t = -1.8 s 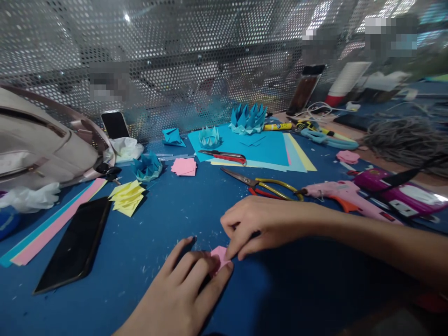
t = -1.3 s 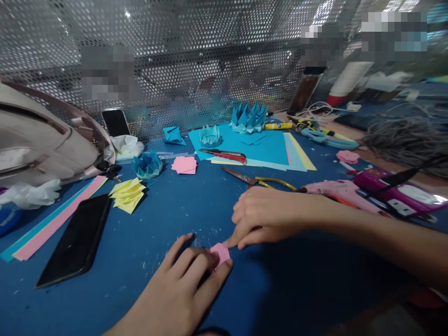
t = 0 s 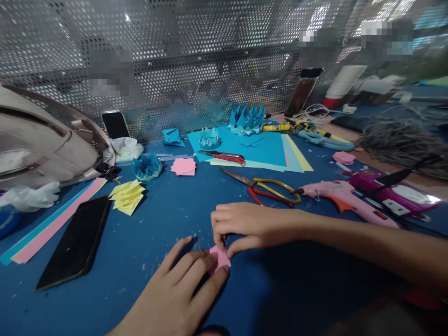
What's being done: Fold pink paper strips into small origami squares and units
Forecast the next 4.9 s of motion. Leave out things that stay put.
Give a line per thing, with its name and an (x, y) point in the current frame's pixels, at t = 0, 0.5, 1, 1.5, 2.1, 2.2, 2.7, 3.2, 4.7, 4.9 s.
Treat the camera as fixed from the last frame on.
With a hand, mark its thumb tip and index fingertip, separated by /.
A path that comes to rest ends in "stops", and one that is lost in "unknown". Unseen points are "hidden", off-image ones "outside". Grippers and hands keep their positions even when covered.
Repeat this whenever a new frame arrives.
right hand: (224, 257)/(223, 251) (220, 256)/(223, 254) (220, 256)/(226, 255) (222, 257)/(225, 255) (222, 257)/(225, 254) (222, 255)/(221, 250) (241, 266)/(230, 265) (237, 249)/(228, 252) (226, 257)/(226, 255) (222, 247)/(224, 248)

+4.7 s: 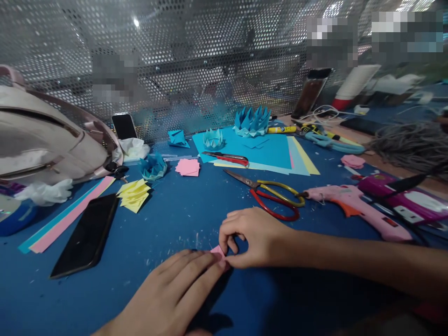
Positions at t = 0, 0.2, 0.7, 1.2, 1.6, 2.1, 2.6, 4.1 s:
left hand: outside/(225, 265) outside/(225, 267) outside/(228, 277) (220, 318)/(221, 259) (221, 322)/(221, 260) (223, 329)/(224, 255) (223, 329)/(225, 251) (223, 308)/(227, 252)
right hand: (227, 257)/(226, 255) (223, 247)/(225, 248) (222, 239)/(224, 243) (220, 245)/(224, 247) (221, 244)/(220, 245) (227, 245)/(233, 247) (231, 245)/(238, 246) (231, 248)/(237, 244)

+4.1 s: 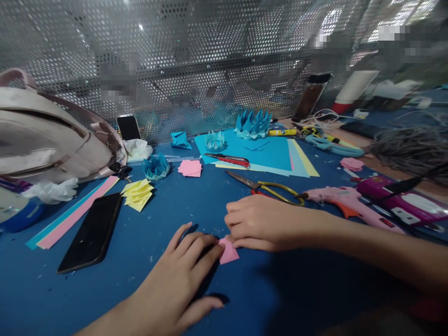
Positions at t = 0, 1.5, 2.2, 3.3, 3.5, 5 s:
small pink folded origami paper: (227, 250) (229, 256) (222, 247) (220, 246) (221, 246) (216, 238)
left hand: (225, 302)/(229, 250) (223, 252)/(219, 247) (216, 234)/(214, 243) (213, 239)/(214, 244) (212, 239)/(214, 245) (210, 243)/(210, 240)
right hand: (232, 246)/(239, 242) (225, 245)/(230, 242) (226, 235)/(226, 236) (225, 238)/(224, 241) (226, 241)/(226, 241) (222, 233)/(225, 234)

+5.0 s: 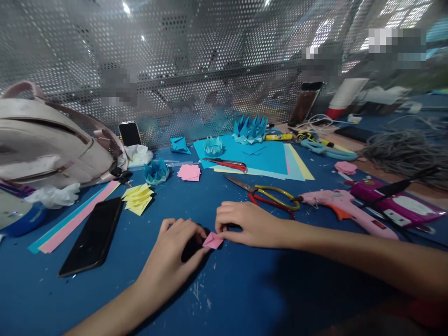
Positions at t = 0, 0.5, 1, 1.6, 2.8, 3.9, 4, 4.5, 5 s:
small pink folded origami paper: (213, 241) (213, 239) (214, 248) (215, 249) (210, 252) (210, 257) (211, 257) (212, 259) (213, 262)
left hand: (207, 245)/(207, 243) (201, 235)/(209, 240) (203, 247)/(208, 256) (209, 237)/(203, 238) (201, 253)/(210, 254) (200, 268)/(216, 270) stops
right hand: (219, 236)/(222, 237) (219, 234)/(222, 238) (218, 242)/(228, 246) (215, 238)/(218, 245) (219, 258)/(218, 255) (220, 261)/(215, 253) (219, 260)/(217, 252) (221, 245)/(214, 259) (224, 254)/(215, 259)

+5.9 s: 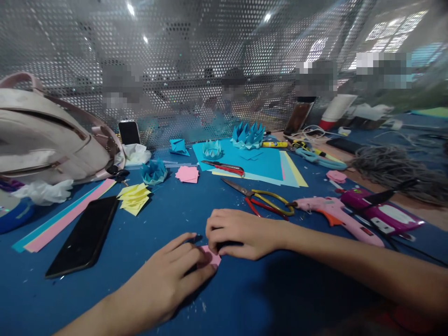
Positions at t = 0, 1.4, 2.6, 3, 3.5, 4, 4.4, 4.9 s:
left hand: (198, 274)/(221, 266) (199, 279)/(218, 259) (204, 281)/(220, 261) (206, 282)/(220, 264) (205, 285)/(221, 262) (198, 276)/(222, 260) (200, 280)/(221, 262) (198, 282)/(221, 262)
right hand: (218, 255)/(216, 253) (212, 250)/(214, 250) (214, 249)/(215, 249) (215, 249)/(216, 249) (216, 248)/(216, 249) (220, 259)/(215, 256) (225, 262)/(221, 261) (220, 249)/(218, 246)

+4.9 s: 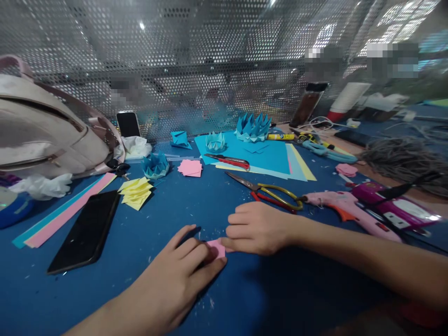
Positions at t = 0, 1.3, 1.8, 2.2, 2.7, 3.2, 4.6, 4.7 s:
small pink folded origami paper: (216, 249) (212, 251) (214, 247) (214, 249) (216, 257) (216, 259) (212, 254) (212, 254)
left hand: (205, 279)/(230, 259) (204, 273)/(227, 260) (206, 274)/(227, 261) (212, 275)/(226, 261) (215, 270)/(221, 270) (214, 270)/(212, 270) (209, 259)/(205, 263) (208, 255)/(204, 261)
right hand: (228, 246)/(225, 243) (217, 250)/(215, 248) (226, 261)/(223, 255) (222, 252)/(226, 247) (229, 269)/(224, 263) (228, 268)/(223, 263) (231, 271)/(219, 269) (231, 274)/(217, 270)

